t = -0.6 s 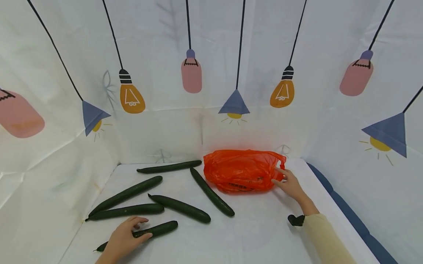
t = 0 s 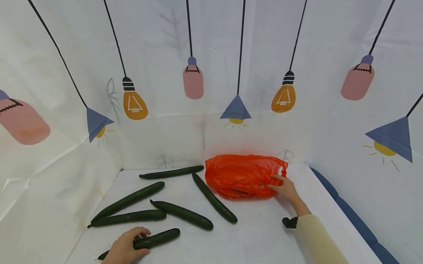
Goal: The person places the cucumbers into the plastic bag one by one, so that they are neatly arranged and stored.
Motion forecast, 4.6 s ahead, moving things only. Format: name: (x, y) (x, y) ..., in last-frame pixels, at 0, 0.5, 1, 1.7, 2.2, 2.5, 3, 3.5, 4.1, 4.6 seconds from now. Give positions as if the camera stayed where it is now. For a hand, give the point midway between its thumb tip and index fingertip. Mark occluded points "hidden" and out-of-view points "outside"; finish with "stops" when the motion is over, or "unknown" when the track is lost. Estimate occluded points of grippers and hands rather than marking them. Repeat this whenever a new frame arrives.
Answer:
dark green cucumber: (140, 243) (142, 241) (151, 231) (179, 213) (198, 202) (211, 193) (226, 183) (240, 175) (242, 169) (241, 171)
left hand: (149, 248) (154, 244) (160, 234) (188, 217) (208, 206) (221, 198) (236, 186) (251, 180) (251, 174) (251, 175)
right hand: (272, 182) (267, 186) (268, 185) (263, 186) stops

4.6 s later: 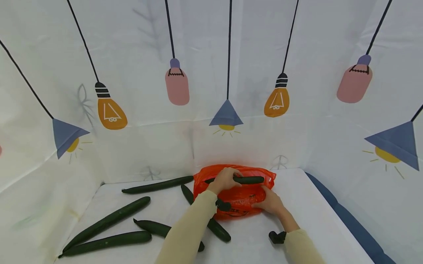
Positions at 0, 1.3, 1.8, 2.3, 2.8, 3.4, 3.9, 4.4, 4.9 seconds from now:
left hand: (244, 184) (239, 184) (237, 183) (232, 194) (218, 214) (186, 242) (152, 248) (119, 244) (109, 242)

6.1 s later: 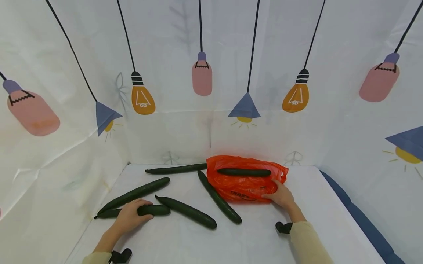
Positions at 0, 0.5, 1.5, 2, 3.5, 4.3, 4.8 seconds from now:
dark green cucumber: (133, 211) (137, 213) (174, 194) (198, 180) (246, 170) (247, 171) (244, 175)
left hand: (151, 213) (154, 217) (189, 198) (213, 185) (263, 176) (264, 177) (260, 179)

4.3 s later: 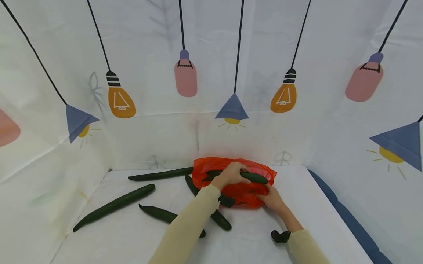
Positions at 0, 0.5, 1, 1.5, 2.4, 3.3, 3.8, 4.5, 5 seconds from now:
dark green cucumber: (235, 175) (233, 178) (233, 179) stops
left hand: (253, 180) (249, 182) (249, 183) (248, 183) (247, 185) (239, 181) (233, 187) (209, 199) (195, 211)

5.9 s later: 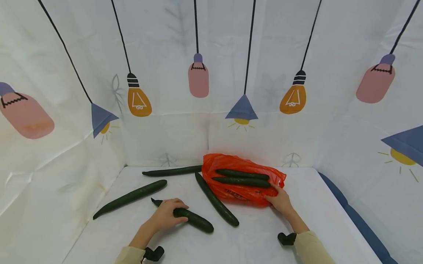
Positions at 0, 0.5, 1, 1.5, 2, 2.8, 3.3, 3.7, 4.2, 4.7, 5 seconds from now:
dark green cucumber: (184, 213) (179, 218) (179, 219) (182, 216) (186, 214) (194, 207) (202, 200) (208, 197) (215, 194) (222, 191) (227, 190)
left hand: (188, 217) (183, 222) (181, 223) (185, 221) (188, 219) (196, 212) (204, 204) (210, 201) (216, 199) (224, 195) (229, 194)

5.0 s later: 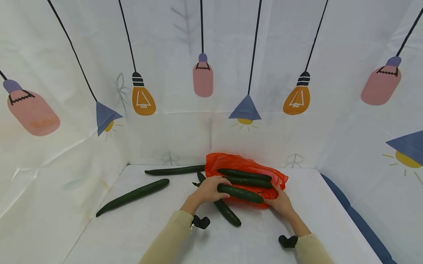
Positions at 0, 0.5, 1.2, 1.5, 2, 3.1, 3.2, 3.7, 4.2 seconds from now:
dark green cucumber: (229, 190) (238, 189) (246, 183) (250, 183) (250, 182) (244, 185) stops
left hand: (231, 193) (239, 192) (249, 187) (254, 187) (254, 185) (247, 188) (247, 188) stops

